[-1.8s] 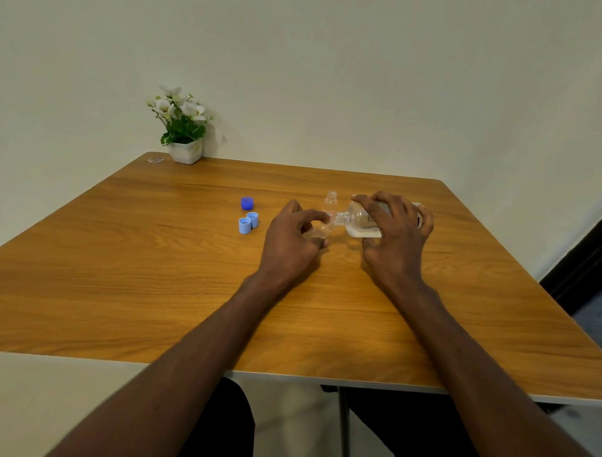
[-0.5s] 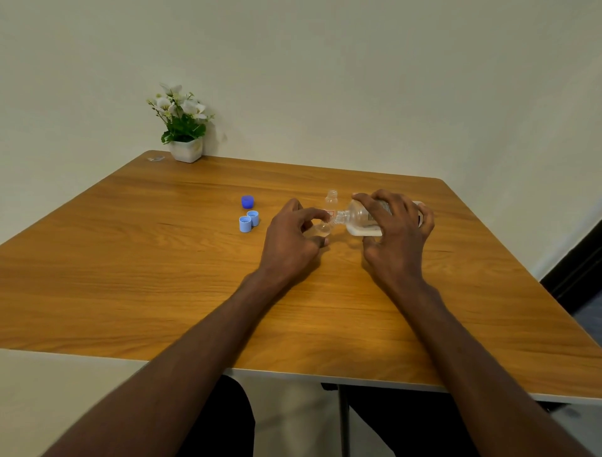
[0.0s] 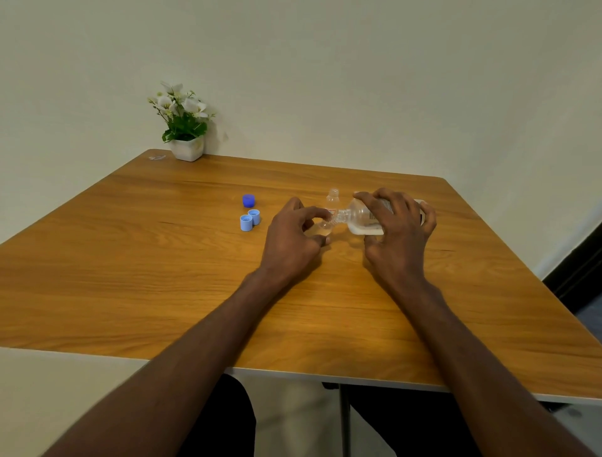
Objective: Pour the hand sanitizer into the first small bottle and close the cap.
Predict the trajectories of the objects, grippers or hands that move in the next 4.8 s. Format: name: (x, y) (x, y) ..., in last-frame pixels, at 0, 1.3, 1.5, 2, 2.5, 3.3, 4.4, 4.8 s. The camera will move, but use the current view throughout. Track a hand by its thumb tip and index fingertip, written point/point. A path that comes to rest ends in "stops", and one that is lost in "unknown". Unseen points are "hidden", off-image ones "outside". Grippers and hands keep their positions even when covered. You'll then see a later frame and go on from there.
small clear bottle: (324, 230) (324, 230) (324, 230) (320, 229) (317, 225) (224, 194) (246, 196) (251, 200)
light blue screw cap: (255, 217) (255, 217) (255, 217) (255, 217) (255, 217) (255, 217) (279, 165) (267, 172)
left hand: (331, 238)/(328, 209) (334, 237)/(327, 208) (334, 236)/(325, 209) (329, 235)/(320, 210) (326, 230)/(314, 204) (234, 200)/(224, 176) (256, 199)/(246, 174) (260, 204)/(252, 179)
right hand: (370, 239)/(363, 193) (351, 225)/(377, 183) (353, 214)/(392, 180) (359, 211)/(395, 184) (389, 198)/(417, 183) (265, 205)/(250, 187) (279, 171)/(277, 149) (270, 174)/(263, 157)

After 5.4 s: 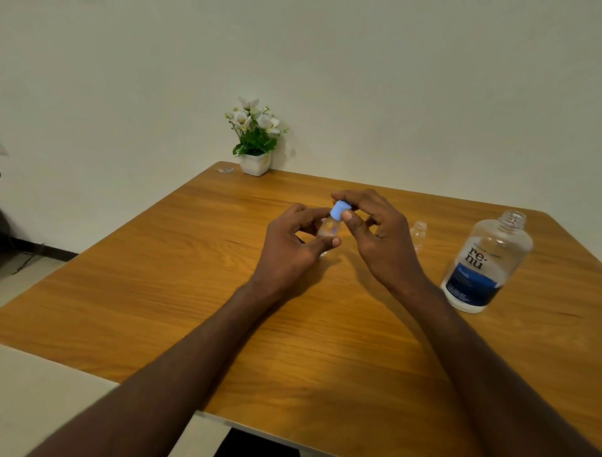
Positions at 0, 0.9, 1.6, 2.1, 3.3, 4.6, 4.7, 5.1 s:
right hand: (345, 213)/(338, 194) (342, 216)/(342, 197) (339, 217)/(344, 193) (341, 217)/(341, 197) (342, 217)/(348, 188) (339, 219)/(350, 185) (341, 217)/(354, 180) (339, 219)/(354, 185)

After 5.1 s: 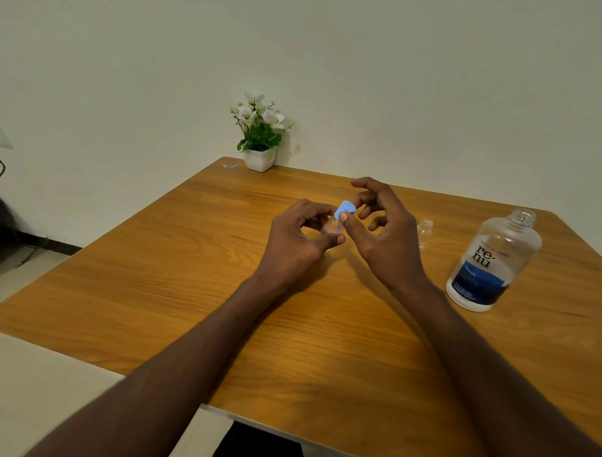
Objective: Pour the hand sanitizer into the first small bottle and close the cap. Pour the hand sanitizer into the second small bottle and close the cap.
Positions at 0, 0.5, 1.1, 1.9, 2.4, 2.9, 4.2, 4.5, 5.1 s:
large clear bottle with blue label: (493, 262) (493, 262) (493, 262) (493, 262) (493, 262) (493, 262) (493, 262) (493, 262) (478, 238)
small clear bottle: (332, 230) (331, 230) (330, 229) (336, 240) (351, 239) (347, 241) hidden (347, 240) (347, 240)
small clear bottle: (424, 236) (424, 236) (424, 236) (424, 236) (424, 236) (424, 236) (424, 236) (424, 236) (412, 234)
light blue screw cap: (345, 210) (344, 211) (342, 210) (345, 216) (359, 218) (353, 218) hidden (353, 218) (353, 218)
left hand: (342, 235)/(335, 207) (342, 235)/(335, 207) (340, 234)/(332, 206) (337, 242)/(340, 215) (338, 242)/(331, 219) (340, 253)/(333, 224) (386, 214)/(380, 197) (426, 233)/(414, 198) (422, 237)/(418, 221)
right hand: (345, 214)/(360, 180) (343, 212)/(371, 170) (341, 214)/(362, 171) (336, 217)/(347, 207) (352, 217)/(357, 208) (345, 222)/(349, 206) (543, 219)/(597, 192) (479, 262)/(578, 207) (454, 223)/(496, 196)

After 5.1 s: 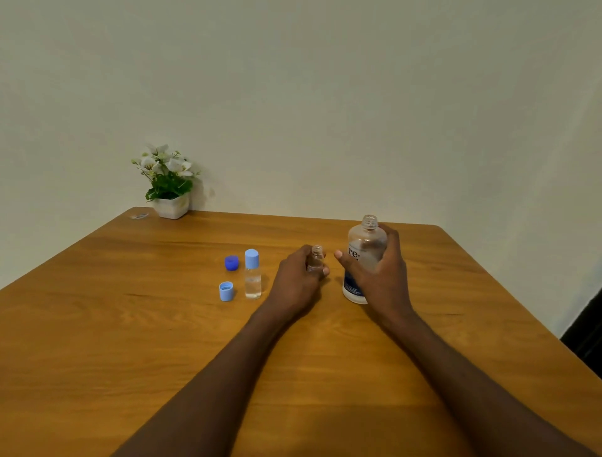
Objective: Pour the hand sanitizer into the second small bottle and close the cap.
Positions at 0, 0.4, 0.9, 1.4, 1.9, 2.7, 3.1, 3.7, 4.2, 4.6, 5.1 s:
large clear bottle with blue label: (364, 261) (364, 257) (368, 254) (370, 250) (371, 249) (372, 249) (368, 251) (374, 252) (378, 251) stops
small clear bottle: (315, 264) (317, 258) (320, 252) (326, 253) (326, 256) (324, 257) stops
left hand: (324, 266)/(321, 251) (324, 256)/(325, 242) (333, 248)/(325, 242) (333, 255)/(330, 241) (340, 265)/(326, 241) (336, 263)/(330, 238) (335, 262)/(327, 238) stops
right hand: (339, 251)/(372, 223) (346, 246)/(370, 221) (351, 244)/(373, 221) (347, 246)/(372, 217) (346, 261)/(369, 219) (347, 264)/(370, 223) (349, 266)/(363, 222) (353, 269)/(357, 223) (359, 270)/(354, 224) (361, 270)/(352, 224) (364, 271)/(352, 225)

